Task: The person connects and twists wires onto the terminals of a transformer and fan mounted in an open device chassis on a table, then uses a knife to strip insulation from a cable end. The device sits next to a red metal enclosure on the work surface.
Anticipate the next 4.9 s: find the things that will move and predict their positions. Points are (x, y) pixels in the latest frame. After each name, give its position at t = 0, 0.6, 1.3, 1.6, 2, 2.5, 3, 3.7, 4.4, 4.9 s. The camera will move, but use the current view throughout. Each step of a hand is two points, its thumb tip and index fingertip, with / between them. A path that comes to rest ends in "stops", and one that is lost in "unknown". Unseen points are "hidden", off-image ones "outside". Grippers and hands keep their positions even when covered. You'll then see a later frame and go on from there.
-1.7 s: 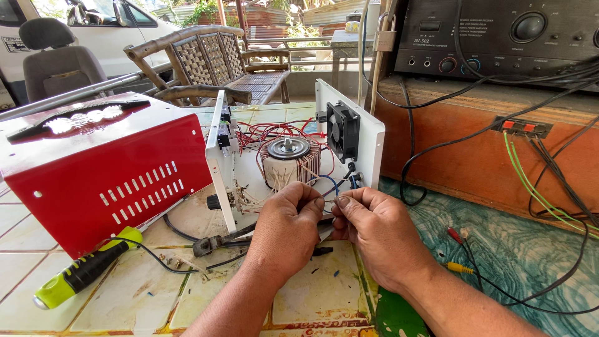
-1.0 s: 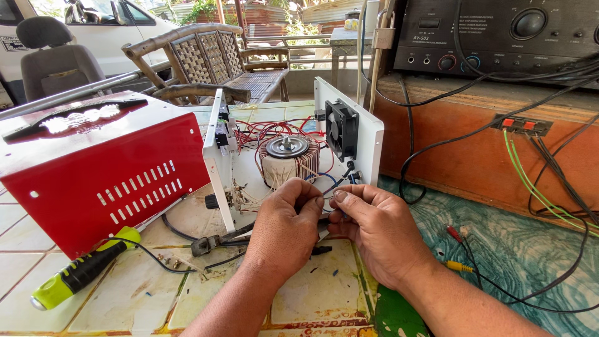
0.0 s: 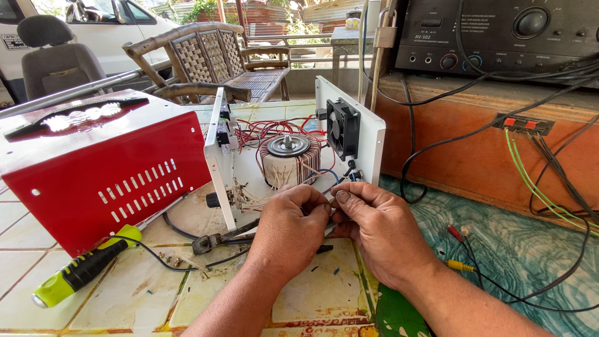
left hand: (324, 207)/(326, 212) (325, 206)/(324, 211) (324, 201)/(327, 206) (324, 201)/(325, 209) (323, 201)/(325, 209) (318, 203)/(316, 213) (309, 198)/(310, 204) (328, 197)/(328, 205) (315, 186)/(316, 196) (312, 187)/(314, 198)
right hand: (342, 194)/(330, 195) (338, 197)/(328, 200) (337, 198)/(325, 202) (334, 198)/(322, 205) (334, 200)/(322, 204) (330, 203)/(318, 206) (337, 199)/(329, 214) (348, 194)/(340, 198) (335, 212)/(329, 197) (336, 203)/(330, 199)

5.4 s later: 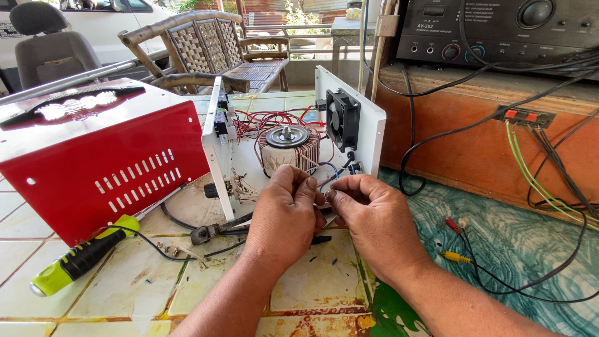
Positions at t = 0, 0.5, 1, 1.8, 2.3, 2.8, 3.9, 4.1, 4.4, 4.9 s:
left hand: (315, 179)/(315, 190) (312, 180)/(312, 190) (317, 182)/(312, 187) (317, 183)/(314, 193) (324, 202)/(327, 198) (321, 198)/(321, 198) stops
right hand: (335, 193)/(328, 194) (333, 193)/(324, 197) (328, 194)/(320, 198) (330, 199)/(324, 198) (332, 192)/(325, 196) (331, 198)/(324, 198) (331, 200)/(327, 211) (333, 196)/(326, 209) (336, 192)/(327, 200) (331, 199)/(326, 202)

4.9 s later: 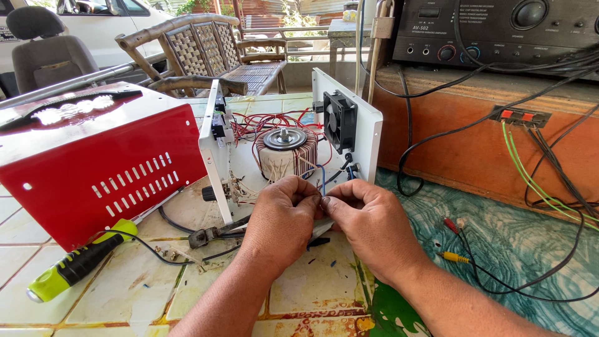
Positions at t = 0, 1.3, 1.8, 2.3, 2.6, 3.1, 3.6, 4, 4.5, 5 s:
right hand: (329, 200)/(325, 204) (332, 196)/(326, 206) (333, 195)/(325, 206) (337, 192)/(330, 206) (338, 201)/(343, 208) (343, 209)/(335, 186) (338, 208)/(337, 201) (341, 198)/(340, 210) (336, 212)/(333, 194) (337, 202)/(337, 217)

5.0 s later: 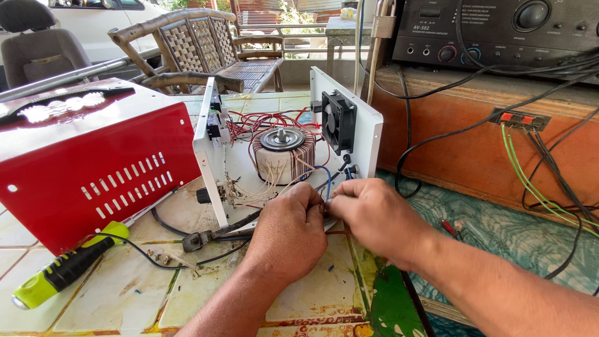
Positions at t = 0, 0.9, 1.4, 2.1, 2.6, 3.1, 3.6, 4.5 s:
right hand: (335, 205)/(335, 220) (336, 207)/(335, 201) (352, 199)/(340, 192) (338, 196)/(334, 207) (335, 205)/(332, 200) (347, 198)/(344, 181) (334, 195)/(337, 210) (343, 203)/(339, 219)

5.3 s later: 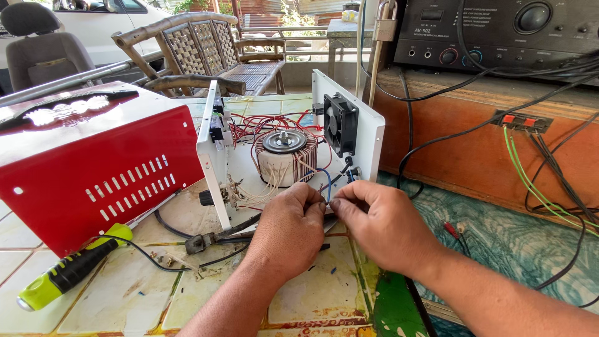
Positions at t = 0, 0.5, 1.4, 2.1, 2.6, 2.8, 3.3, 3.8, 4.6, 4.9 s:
right hand: (337, 206)/(336, 205) (344, 200)/(337, 187) (340, 207)/(337, 190) (341, 197)/(339, 208) (335, 208)/(335, 196) (334, 208)/(333, 193) (343, 202)/(343, 212) (334, 205)/(332, 202) (335, 205)/(332, 194) (337, 206)/(330, 215)

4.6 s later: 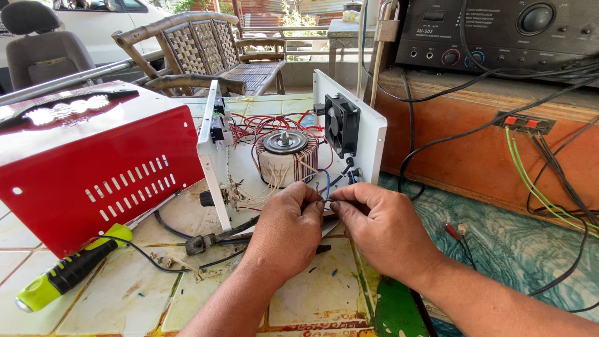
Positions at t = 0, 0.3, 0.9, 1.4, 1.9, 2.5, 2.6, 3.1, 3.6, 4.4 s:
black cable with thin wire end: (338, 178) (338, 178) (325, 198) (325, 199) (330, 187) (333, 185) (333, 187) (329, 187) (327, 189) (332, 186)
left hand: (317, 203)/(318, 207) (319, 205)/(318, 207) (317, 208)/(309, 202) (319, 213)/(314, 205) (317, 204)/(316, 202) (315, 197)/(313, 203) (315, 198)/(314, 203) (312, 195)/(310, 201) (312, 192)/(315, 190) (321, 210)/(325, 201)
right hand: (334, 206)/(332, 195) (337, 207)/(329, 217) (341, 191)/(333, 195) (340, 190)/(333, 194) (337, 196)/(332, 202) (326, 202)/(318, 200) (333, 205)/(326, 207) (328, 208)/(325, 209) (329, 205)/(325, 206) (335, 205)/(324, 201)

